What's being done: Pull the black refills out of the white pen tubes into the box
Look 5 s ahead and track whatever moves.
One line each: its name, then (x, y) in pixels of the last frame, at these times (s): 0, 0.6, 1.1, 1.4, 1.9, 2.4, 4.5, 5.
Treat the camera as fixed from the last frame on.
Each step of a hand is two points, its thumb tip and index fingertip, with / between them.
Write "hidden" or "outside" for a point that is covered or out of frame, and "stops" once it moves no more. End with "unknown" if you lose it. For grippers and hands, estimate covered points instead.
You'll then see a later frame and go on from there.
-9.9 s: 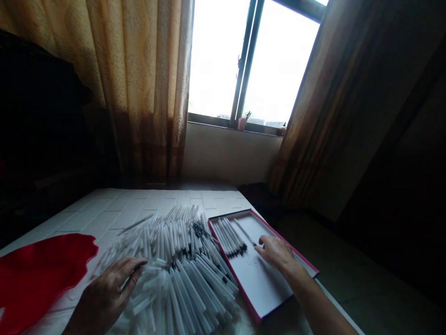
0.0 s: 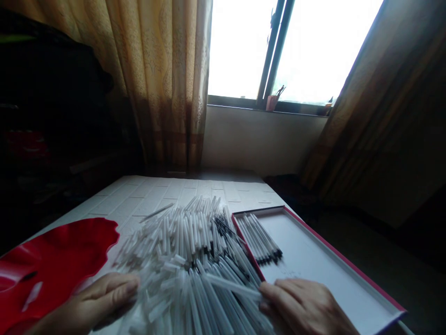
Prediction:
white pen tube: (236, 287) (236, 273) (235, 277) (234, 273) hidden hidden hidden hidden
left hand: (149, 284)/(125, 325) (157, 333)/(171, 327) outside (160, 324)/(166, 327) (163, 312)/(165, 321) (161, 291)/(164, 286) unknown
right hand: (258, 296)/(253, 298) (257, 301)/(238, 279) (256, 304)/(236, 281) (254, 301)/(235, 281) (246, 312)/(233, 291) (290, 244)/(285, 249) (217, 249)/(222, 273) (223, 252)/(218, 264)

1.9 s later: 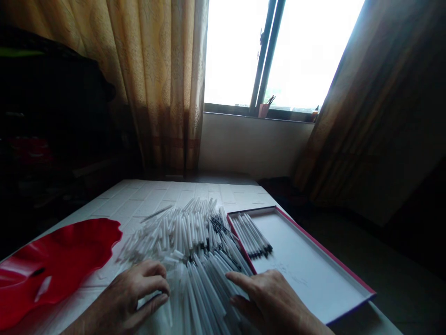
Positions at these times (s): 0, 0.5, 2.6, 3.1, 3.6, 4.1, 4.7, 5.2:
white pen tube: hidden hidden (191, 264) (191, 264) (181, 254) (186, 262) (166, 250) (136, 250)
left hand: (164, 296)/(166, 304) (162, 279)/(164, 276) unknown
right hand: (237, 297)/(227, 280) (277, 239)/(274, 244) (212, 241)/(216, 262) (217, 244)/(213, 254) (214, 258)/(205, 249) (214, 248)/(206, 250) (231, 225)/(230, 231) (232, 273)/(226, 283)

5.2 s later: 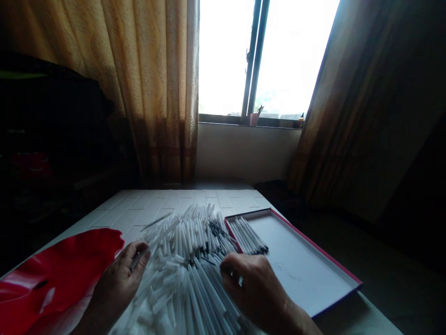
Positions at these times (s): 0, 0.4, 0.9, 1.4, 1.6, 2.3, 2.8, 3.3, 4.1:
white pen tube: (139, 256) (178, 259) (193, 286) (195, 298) (226, 255) (221, 279) hidden hidden hidden
left hand: (148, 251)/(145, 250) (166, 270)/(165, 263) (176, 287)/(182, 281) (171, 297)/(157, 319) (167, 271)/(156, 293) (163, 270)/(172, 262) (179, 259)/(183, 259) (180, 254)/(181, 248) (168, 254)/(167, 244)
right hand: (230, 271)/(225, 281) (234, 305)/(234, 309) (210, 293)/(215, 307) (224, 289)/(234, 301) (239, 263)/(239, 270) (220, 298)/(222, 290) (237, 289)/(234, 299) (281, 242)/(277, 246) (271, 241)/(268, 242)

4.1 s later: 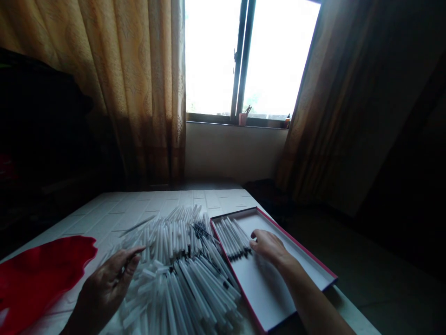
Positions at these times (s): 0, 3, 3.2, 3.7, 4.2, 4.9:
white pen tube: (242, 233) (184, 281) (185, 281) (184, 281) (186, 282) (176, 276)
right hand: (254, 241)/(252, 241) (208, 275)/(207, 285) (208, 277)/(205, 280) (208, 277)/(205, 282) (210, 282)/(206, 283) (229, 246)/(225, 248)

